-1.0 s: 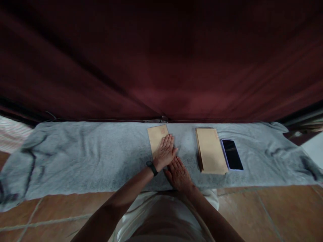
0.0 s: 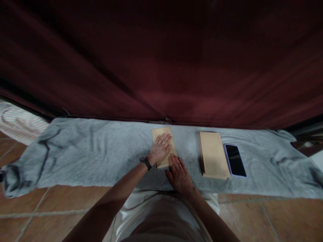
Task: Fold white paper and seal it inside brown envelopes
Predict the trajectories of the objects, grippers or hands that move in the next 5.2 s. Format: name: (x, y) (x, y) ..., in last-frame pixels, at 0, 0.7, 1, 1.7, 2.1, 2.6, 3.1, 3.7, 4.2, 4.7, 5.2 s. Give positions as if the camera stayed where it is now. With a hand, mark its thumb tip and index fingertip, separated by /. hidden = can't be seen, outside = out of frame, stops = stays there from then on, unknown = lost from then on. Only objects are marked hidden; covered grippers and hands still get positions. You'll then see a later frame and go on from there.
brown envelope: (165, 147) (165, 147) (165, 147) (164, 146) (168, 143) (174, 148) (172, 151) stops
left hand: (169, 146)/(171, 138) (168, 173)/(171, 159) (165, 178)/(166, 163) (160, 165)/(156, 155) (171, 161)/(167, 150) (170, 162)/(164, 150) (168, 150)/(170, 143) (177, 148)/(180, 139) (181, 172)/(187, 162) (181, 188)/(182, 177) (179, 191)/(184, 175)
right hand: (168, 171)/(169, 159) (169, 171)/(170, 159) (167, 173)/(167, 160) (172, 174)/(174, 161) (174, 164)/(174, 155) unknown

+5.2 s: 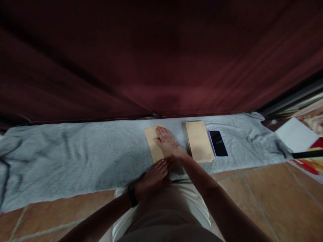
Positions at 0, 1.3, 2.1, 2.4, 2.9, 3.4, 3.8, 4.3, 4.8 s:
brown envelope: (159, 145) (159, 144) (148, 144) (153, 140) (161, 142) (161, 141) (161, 141) (160, 142) (169, 133)
left hand: (170, 181)/(174, 165) (161, 166)/(167, 159) (159, 152)/(160, 152) (163, 158)/(165, 160) (170, 173)/(171, 163) (167, 176)/(167, 160) (164, 179)/(160, 162) (157, 161)/(152, 154) (165, 155)/(162, 150)
right hand: (156, 140)/(157, 130) (176, 161)/(174, 155) (170, 153)/(167, 154) (170, 156)/(169, 157) (171, 156)/(171, 159) (167, 170)/(164, 160) (168, 172)/(169, 159) (169, 169)/(168, 157) (173, 153)/(169, 155)

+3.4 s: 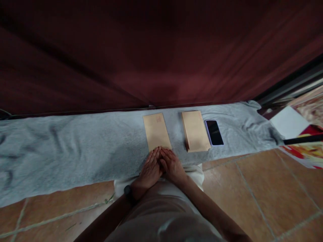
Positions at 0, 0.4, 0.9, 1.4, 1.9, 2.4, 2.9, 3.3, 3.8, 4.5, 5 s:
brown envelope: (157, 132) (157, 132) (156, 133) (165, 124) (165, 134) (163, 135) (163, 135) (163, 135) (163, 133) (196, 125) (196, 129)
left hand: (164, 166)/(164, 151) (161, 169)/(156, 153) (153, 152)/(148, 145) (161, 146)/(158, 141) (164, 148)/(160, 150) (155, 149)/(154, 150) (170, 134)/(169, 124) (157, 151)/(153, 141) (161, 150)/(159, 144) (197, 145)/(193, 141) (195, 145)/(189, 134)
right hand: (163, 161)/(160, 151) (165, 162)/(165, 149) (165, 159)/(165, 148) (169, 144)/(165, 146) (170, 150)/(169, 154) (166, 160)/(166, 148) (166, 161)/(168, 148) (171, 157)/(170, 146) (172, 150)/(174, 139) (211, 143)/(209, 135) (212, 143)/(209, 137)

